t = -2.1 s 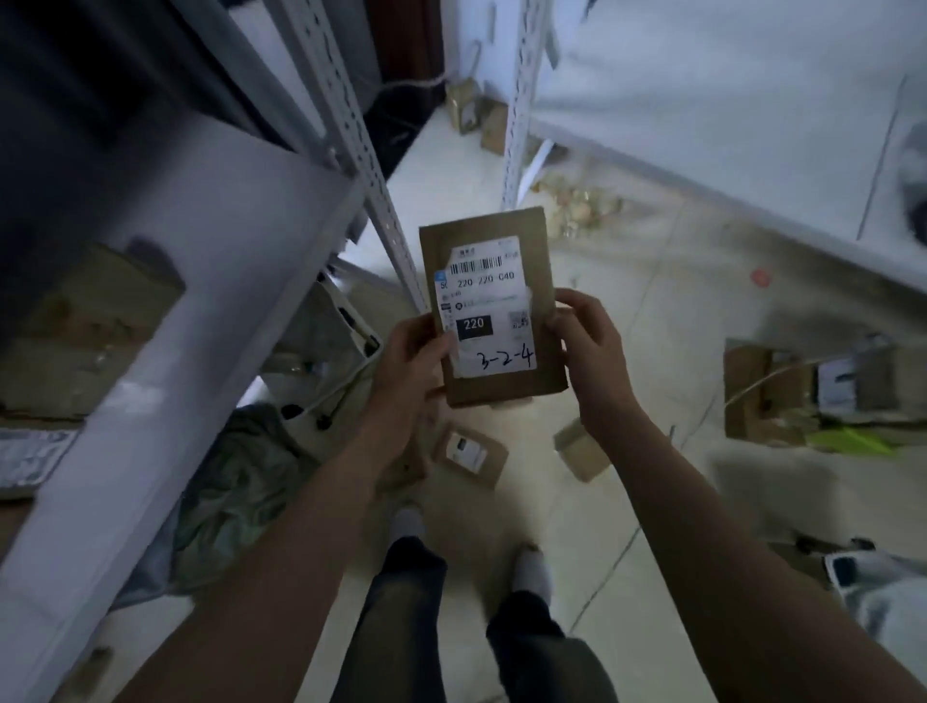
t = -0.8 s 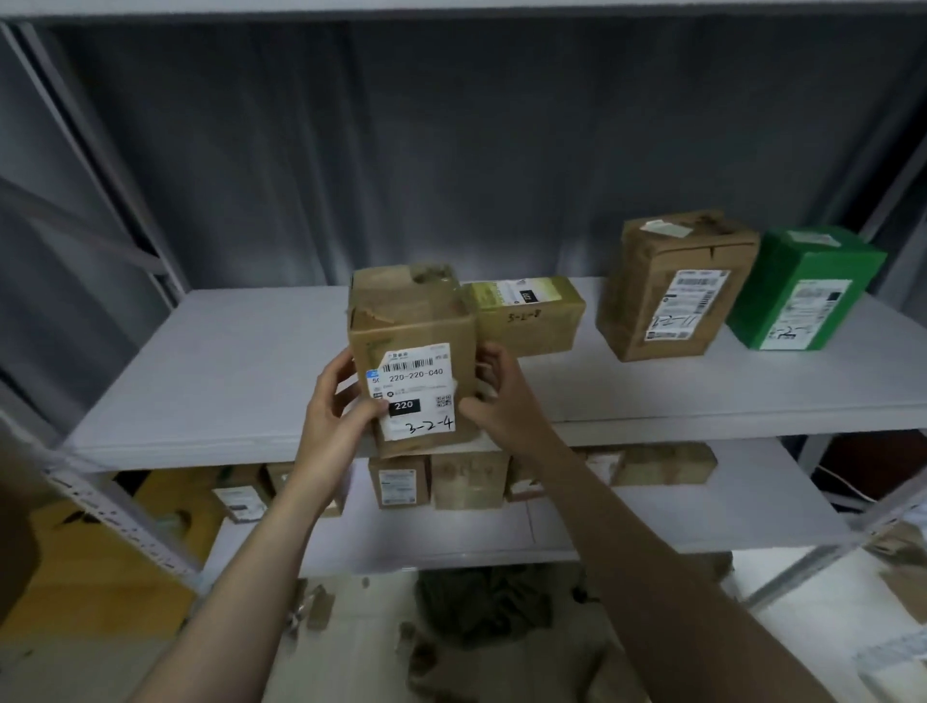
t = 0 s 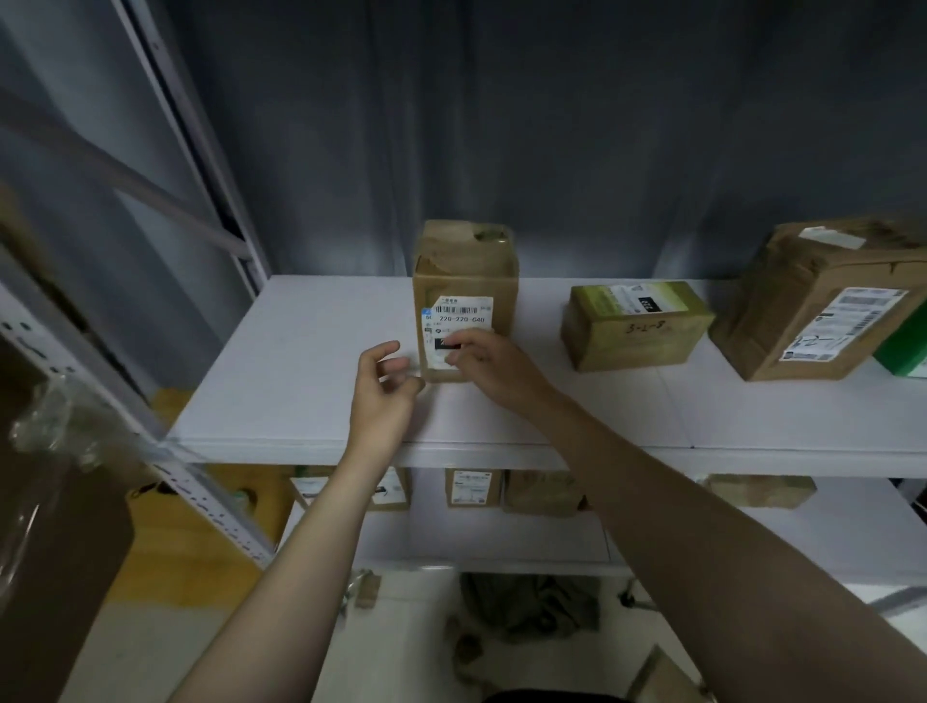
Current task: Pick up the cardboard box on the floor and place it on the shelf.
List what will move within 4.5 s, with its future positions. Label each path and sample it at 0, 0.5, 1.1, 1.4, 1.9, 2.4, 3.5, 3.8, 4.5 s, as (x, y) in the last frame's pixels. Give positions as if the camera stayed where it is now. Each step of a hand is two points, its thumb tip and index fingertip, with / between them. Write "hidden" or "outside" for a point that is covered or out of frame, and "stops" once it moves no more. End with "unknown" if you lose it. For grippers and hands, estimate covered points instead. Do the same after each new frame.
tall cardboard box marked 3-2-4: (465, 302) (489, 307) stops
flat cardboard box marked 3-2-7: outside outside outside outside outside outside outside outside (752, 372)
left hand: (417, 378)/(400, 346) (590, 448)/(605, 437) outside outside outside outside outside outside (700, 384)/(656, 347)
right hand: (451, 359)/(443, 348) (694, 415)/(677, 417) outside outside outside outside outside outside (870, 379)/(874, 356)

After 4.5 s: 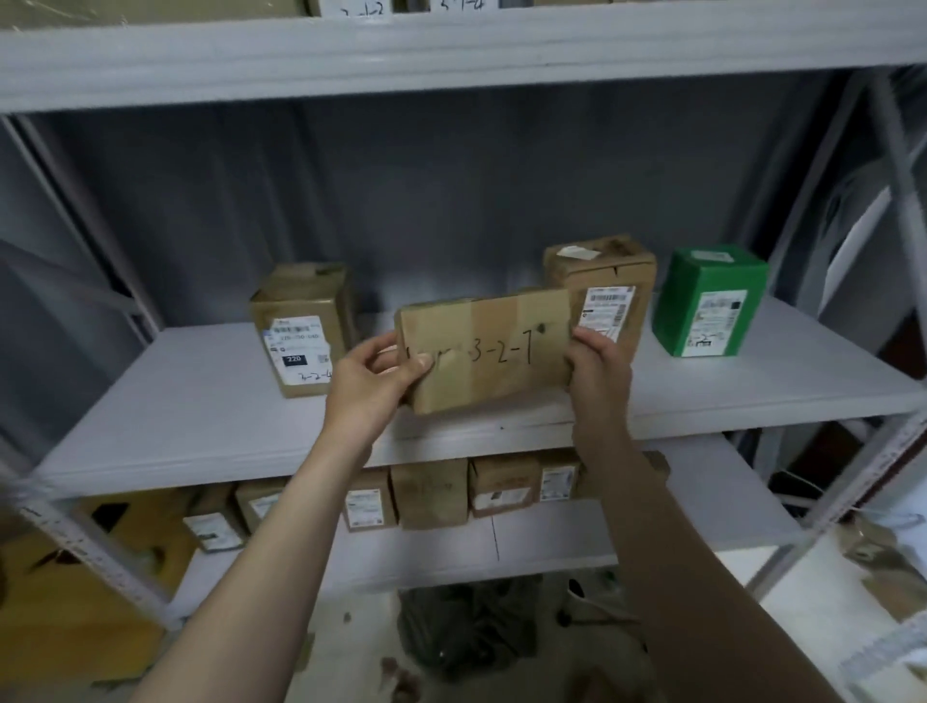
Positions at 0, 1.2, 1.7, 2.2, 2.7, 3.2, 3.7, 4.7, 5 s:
flat cardboard box marked 3-2-7: (484, 349) (354, 263) (404, 262) (446, 308) (471, 371) (482, 356) (481, 343) stops
yellow-green box marked 3-2-8: hidden (483, 330) (546, 324) (596, 321) (588, 323) stops
large brown box with white label: (601, 290) (601, 290) (654, 296) (706, 296) stops
green box with white label: (708, 302) (708, 302) (735, 298) (786, 295) stops
left hand: (430, 358)/(407, 337) (313, 274)/(289, 263) (366, 275)/(347, 262) (403, 311)/(389, 299) (434, 361)/(427, 375) (410, 366)/(417, 361) (416, 379)/(428, 373) (697, 690)/(707, 692) outside
right hand: (568, 346)/(568, 329) (443, 284)/(426, 313) (512, 286)/(497, 305) (552, 290)/(531, 307) (481, 352)/(473, 361) (468, 386)/(461, 387) (504, 364)/(490, 360) outside outside

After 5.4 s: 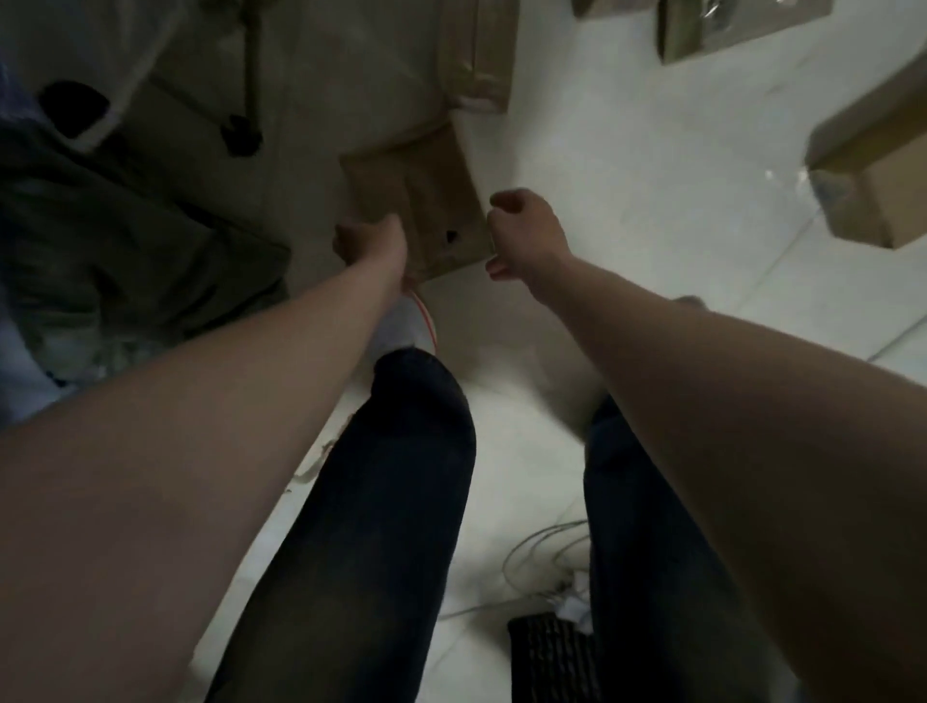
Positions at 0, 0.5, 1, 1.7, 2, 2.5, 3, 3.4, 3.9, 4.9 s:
cardboard box marked 3-1-6: (417, 200) (555, 237) hidden hidden hidden hidden hidden hidden hidden hidden
left hand: (392, 223)/(364, 231) (462, 149)/(497, 225) unknown
right hand: (493, 217)/(496, 203) (668, 216)/(593, 264) unknown

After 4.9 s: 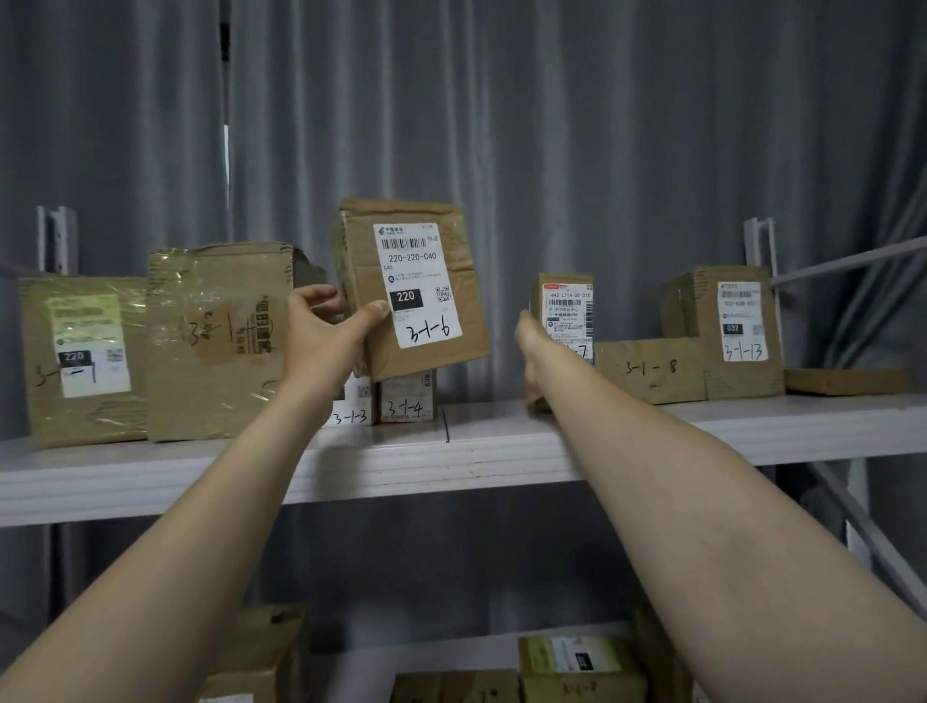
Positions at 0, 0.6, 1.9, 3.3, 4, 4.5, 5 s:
cardboard box marked 3-1-6: (414, 288) (490, 353) (452, 358) (496, 353) (485, 355) stops
low cardboard box marked 3-1-8: (647, 371) (647, 373) (648, 370) (666, 369) stops
cardboard box marked 3-1-13: (724, 332) (724, 332) (725, 331) (745, 337) stops
left hand: (382, 304)/(335, 291) (458, 363)/(425, 340) (439, 366)/(404, 362) (466, 381)/(447, 379) (439, 383)/(438, 375) (557, 414)/(562, 406) outside
right hand: (522, 312)/(526, 348) (518, 359)/(537, 338) (529, 308)/(525, 351) (512, 336)/(514, 339) (469, 384)/(467, 396) (632, 409)/(621, 419) outside

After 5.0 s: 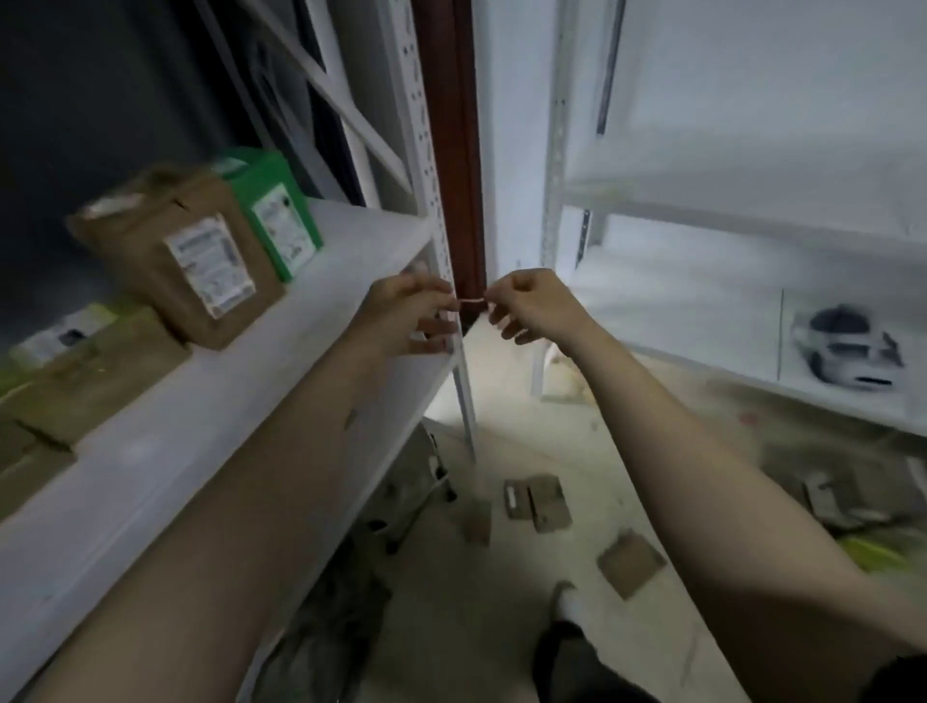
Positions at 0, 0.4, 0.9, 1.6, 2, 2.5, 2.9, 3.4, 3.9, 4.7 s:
cardboard box marked 3-2-2: (547, 502) (547, 502) (547, 502) (563, 512) (566, 487) (594, 401) (513, 233) outside outside outside
left hand: (448, 302)/(452, 295) (527, 425)/(532, 418) (541, 493)/(542, 491) (542, 504)/(554, 516) (545, 477)/(552, 489) (573, 397)/(570, 398) (493, 251)/(470, 236) outside unknown
right hand: (492, 294)/(487, 307) (580, 416)/(576, 424) (577, 489)/(572, 491) (589, 506)/(577, 512) (584, 478)/(584, 493) (617, 402)/(614, 407) (548, 229)/(539, 230) (18, 348)/(42, 320) outside outside

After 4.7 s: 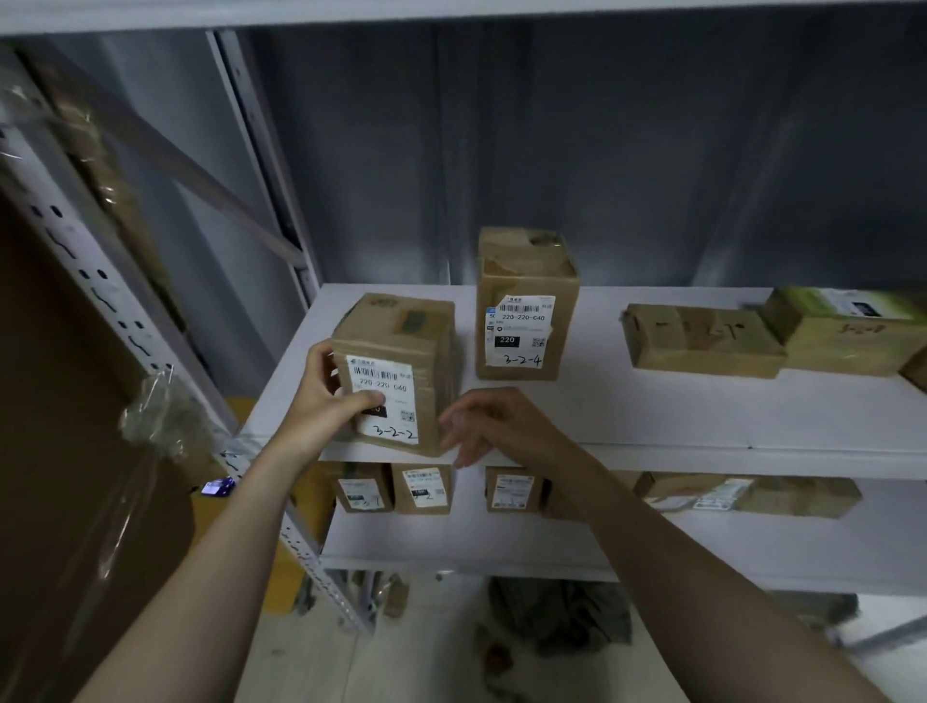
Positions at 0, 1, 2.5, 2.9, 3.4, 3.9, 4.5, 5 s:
cardboard box marked 3-2-2: (394, 371) (409, 303) hidden hidden hidden hidden hidden (412, 307)
small cardboard box marked 3-2-6: outside outside outside outside outside outside outside (895, 427)
left hand: (383, 397)/(353, 350) (376, 390)/(395, 378) outside outside/(754, 698) (795, 701)/outside outside outside (874, 434)/(848, 410)
right hand: (458, 416)/(443, 419) (427, 354)/(418, 354) outside outside outside outside outside outside

